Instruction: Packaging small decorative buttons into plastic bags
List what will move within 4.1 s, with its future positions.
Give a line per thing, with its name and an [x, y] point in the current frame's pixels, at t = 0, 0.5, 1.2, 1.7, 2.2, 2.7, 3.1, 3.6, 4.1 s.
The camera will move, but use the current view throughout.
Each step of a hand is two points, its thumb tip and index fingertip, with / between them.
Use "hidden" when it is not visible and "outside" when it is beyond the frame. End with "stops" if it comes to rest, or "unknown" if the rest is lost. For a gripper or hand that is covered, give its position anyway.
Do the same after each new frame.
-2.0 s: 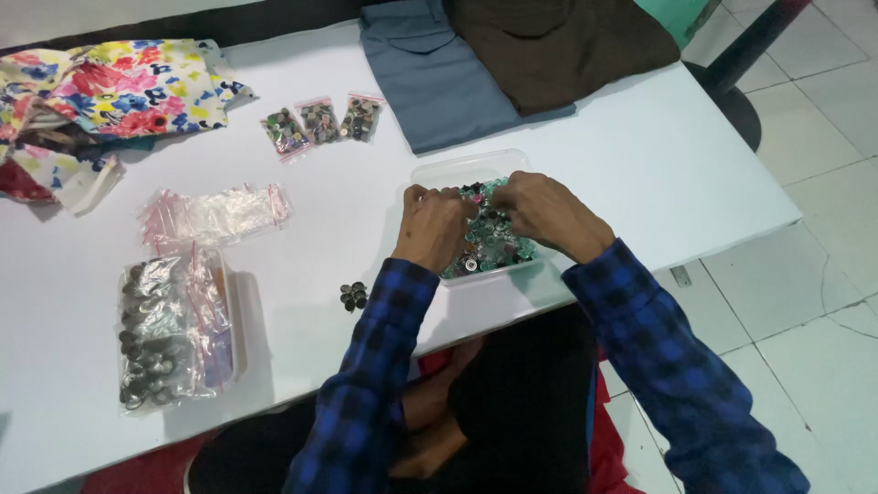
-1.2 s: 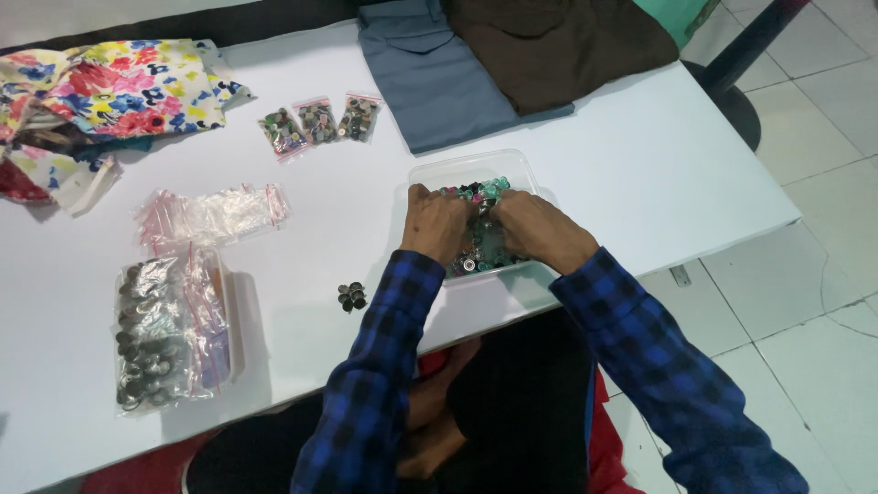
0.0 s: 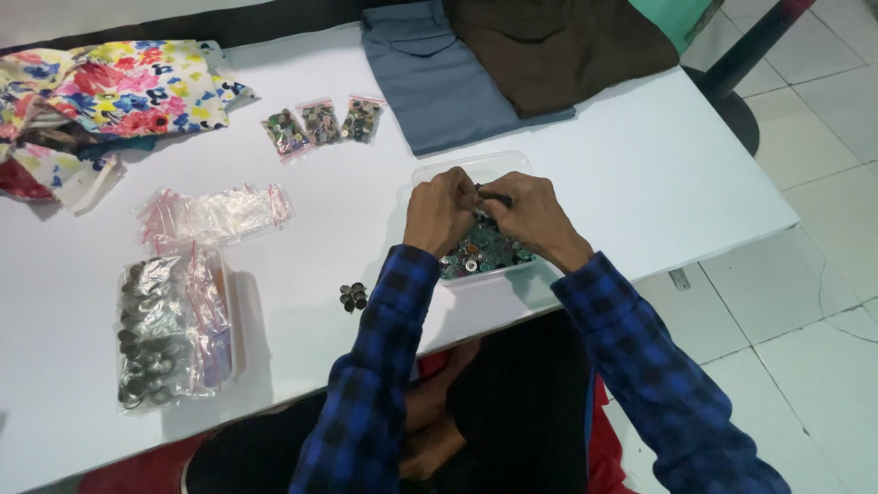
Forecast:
small clear zip bag with red seal: hidden hidden hidden hidden hidden hidden hidden [252, 220] [272, 214]
dark round button: hidden [478, 189] [468, 184] [354, 279] [342, 326] [337, 324] [351, 320] stops
dark round button: [480, 193] [487, 193] [475, 184] [357, 274] [362, 317] stops
left hand: [469, 198]/[469, 196] [484, 188]/[486, 174] [471, 183]/[470, 172] [351, 285]/[348, 278] [337, 328]/[334, 326] [326, 327]/[327, 323] [339, 323]/[336, 316] [291, 282]/[270, 251] [302, 281]/[273, 248]
right hand: [482, 203]/[474, 190] [484, 201]/[474, 186] [471, 182]/[466, 173] [361, 271]/[353, 269] [365, 318]/[362, 314] [361, 319]/[362, 306] [360, 316]/[367, 300] [292, 244]/[262, 215] [298, 231]/[294, 226]

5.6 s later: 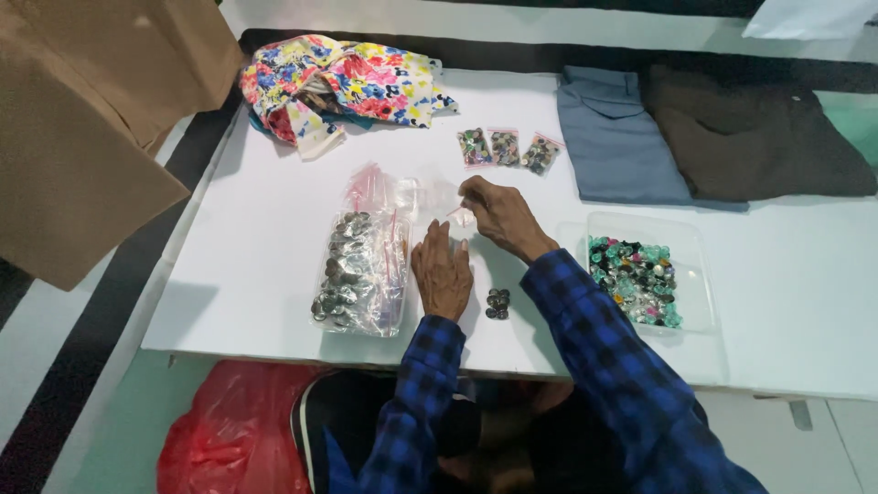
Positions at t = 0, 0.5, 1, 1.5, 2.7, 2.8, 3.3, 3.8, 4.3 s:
small clear zip bag with red seal: [453, 210] [484, 219] [546, 227] [533, 245] [547, 271] [547, 275] [531, 296] [512, 296] [501, 290]
left hand: [463, 242]/[448, 222] [484, 221]/[478, 217] [530, 251]/[486, 238] [542, 243]/[534, 235] [532, 289]/[542, 276] [533, 292]/[545, 276] [513, 304]/[521, 293] [512, 284]/[510, 275] [497, 273]/[497, 270]
right hand: [469, 202]/[462, 193] [513, 220]/[504, 199] [570, 236]/[569, 235] [544, 252]/[535, 246] [570, 279]/[558, 282] [568, 285]/[551, 284] [552, 301]/[541, 293] [539, 289]/[528, 288] [518, 280]/[506, 271]

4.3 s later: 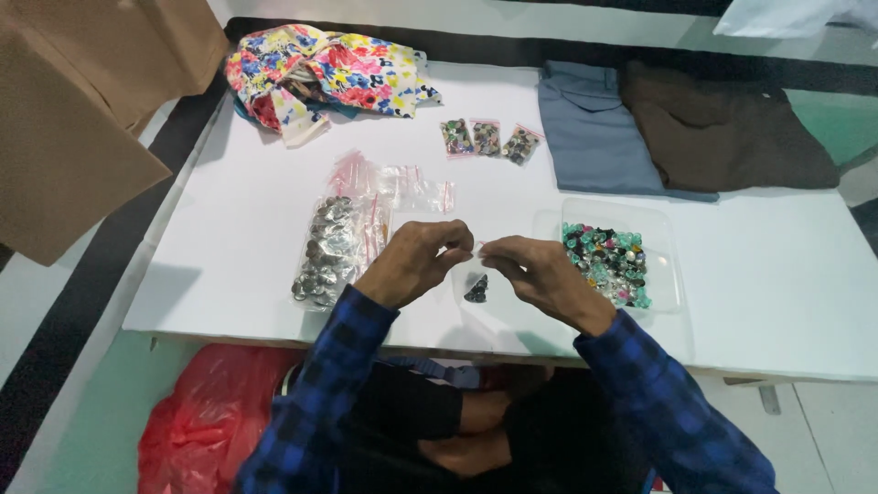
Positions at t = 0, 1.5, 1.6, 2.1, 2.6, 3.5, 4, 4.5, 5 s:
small clear zip bag with red seal: [471, 272] [449, 262] [450, 262] [450, 261] [463, 254] [468, 251] [459, 254] [468, 255] [461, 252]
left hand: [469, 256]/[468, 253] [436, 255]/[439, 249] [435, 254]/[440, 247] [434, 255]/[438, 245] [451, 244]/[453, 241] [452, 239]/[454, 238] [442, 239]/[442, 239] stops
right hand: [488, 262]/[477, 254] [493, 278]/[484, 282] [495, 276]/[485, 281] [496, 273]/[486, 268] [502, 255]/[494, 246] [502, 258]/[495, 250] [499, 295]/[482, 281] [496, 258]/[487, 252] [471, 281]/[466, 275]

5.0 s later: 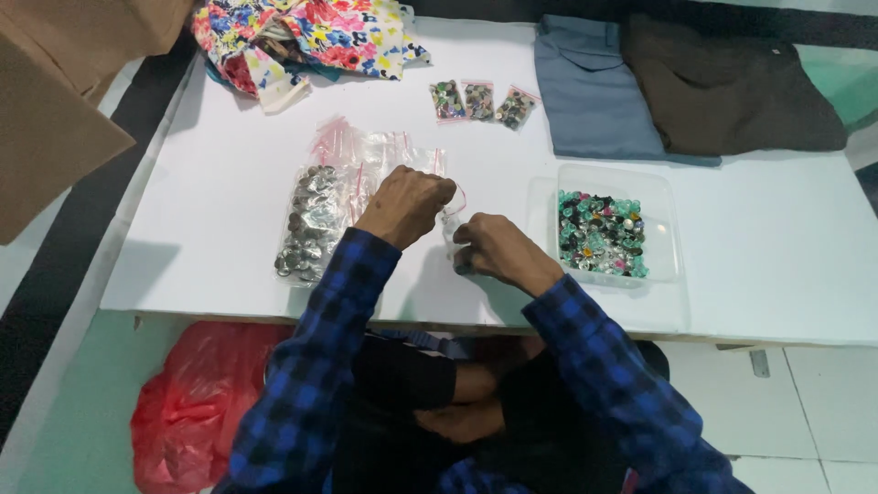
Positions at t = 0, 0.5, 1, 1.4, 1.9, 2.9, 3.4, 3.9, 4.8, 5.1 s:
small clear zip bag with red seal: [453, 220] [450, 218] [472, 228] [473, 228] [473, 227] [458, 222] [457, 225] [467, 224] [482, 227] [480, 230]
dark round button: hidden [474, 263] [474, 263] [474, 263] [474, 263] [475, 264] [469, 232] [474, 211] [486, 214] [488, 216]
left hand: [436, 207]/[437, 206] [431, 207]/[431, 208] [459, 220]/[460, 218] [463, 221]/[465, 217] [460, 216]/[460, 214] [442, 215]/[441, 214] [438, 215]/[439, 214] [452, 215]/[454, 213] [480, 217]/[484, 214] [481, 222]/[483, 221]
right hand: [464, 250]/[459, 243] [473, 230]/[469, 220] [484, 211]/[479, 197] [483, 212]/[479, 205] [478, 211]/[474, 192] [477, 264]/[474, 252] [468, 231]/[472, 226] [476, 205]/[479, 204] [488, 220]/[488, 208] [490, 219]/[490, 208]

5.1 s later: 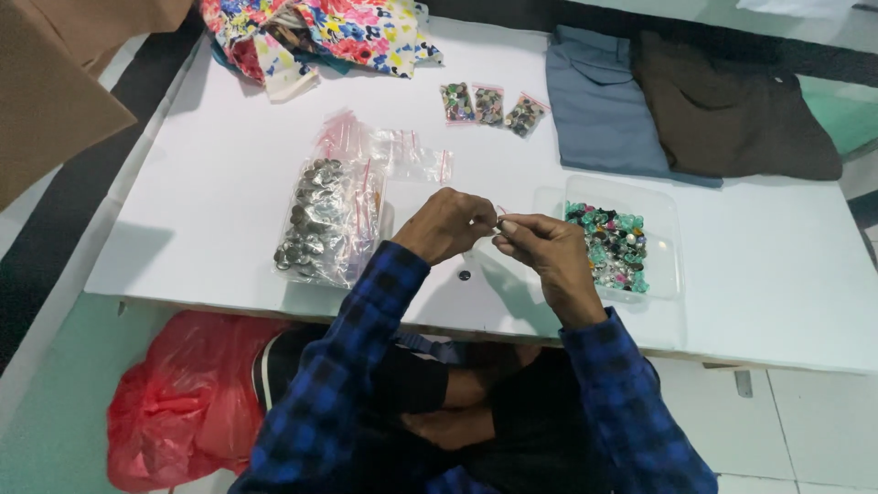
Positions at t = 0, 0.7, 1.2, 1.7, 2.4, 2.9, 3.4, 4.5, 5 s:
small clear zip bag with red seal: [488, 237] [500, 235] [503, 234] [530, 233] [577, 239] [575, 241] [576, 242] [583, 237] [583, 239]
dark round button: [499, 224] [511, 222] [517, 221] [542, 222] hidden hidden hidden hidden hidden
left hand: [489, 229]/[491, 228] [494, 227]/[494, 227] [495, 223]/[497, 224] [519, 226]/[523, 225] [563, 236]/[566, 235] [561, 237]/[564, 237] [557, 233]/[561, 233] stops
right hand: [502, 227]/[502, 216] [514, 226]/[514, 217] [520, 224]/[519, 217] [545, 228]/[541, 217] [603, 244]/[593, 232] [600, 244]/[593, 226] [612, 238]/[603, 222] [600, 236]/[598, 225] [596, 233]/[605, 218]

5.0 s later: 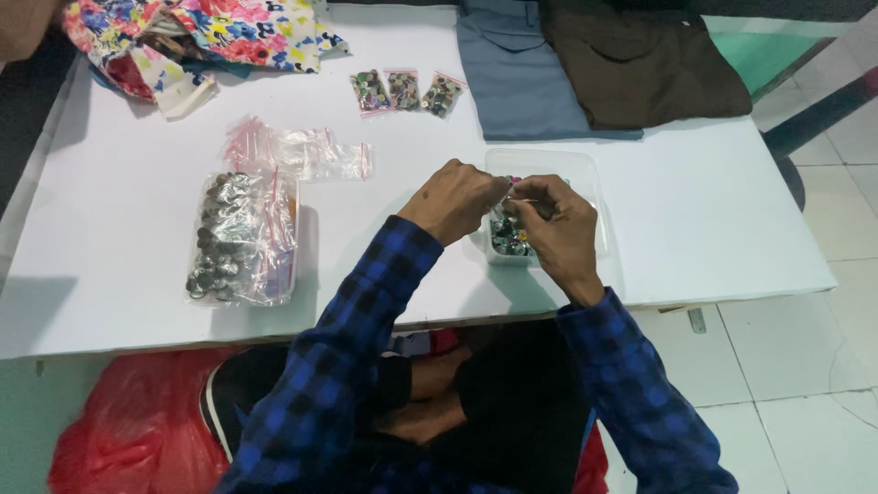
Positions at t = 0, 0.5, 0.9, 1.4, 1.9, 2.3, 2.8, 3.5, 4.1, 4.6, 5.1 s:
small clear zip bag with red seal: [503, 210] [493, 206] [452, 207] [435, 206] [437, 208] [445, 203] [450, 205] [438, 220] [381, 227] [349, 227] [339, 220]
dark round button: [399, 267] [399, 267] [399, 267] [431, 238] [444, 198] hidden hidden hidden hidden hidden hidden
left hand: [483, 206]/[486, 204] [476, 196]/[475, 196] [442, 196]/[438, 195] [423, 201]/[420, 200] [429, 204]/[425, 204] [437, 198]/[430, 198] [452, 192]/[445, 190] [438, 202]/[432, 197] [374, 199]/[368, 191] [367, 234]/[348, 202] [354, 236]/[343, 218]
right hand: [510, 203]/[516, 187] [509, 204]/[501, 188] [421, 262]/[421, 251] [435, 244]/[431, 239] [448, 201]/[440, 181] [456, 209]/[446, 161] [469, 205]/[449, 155] [449, 207]/[436, 187] [382, 208]/[373, 203] [353, 198]/[344, 194] [339, 195]/[335, 187]

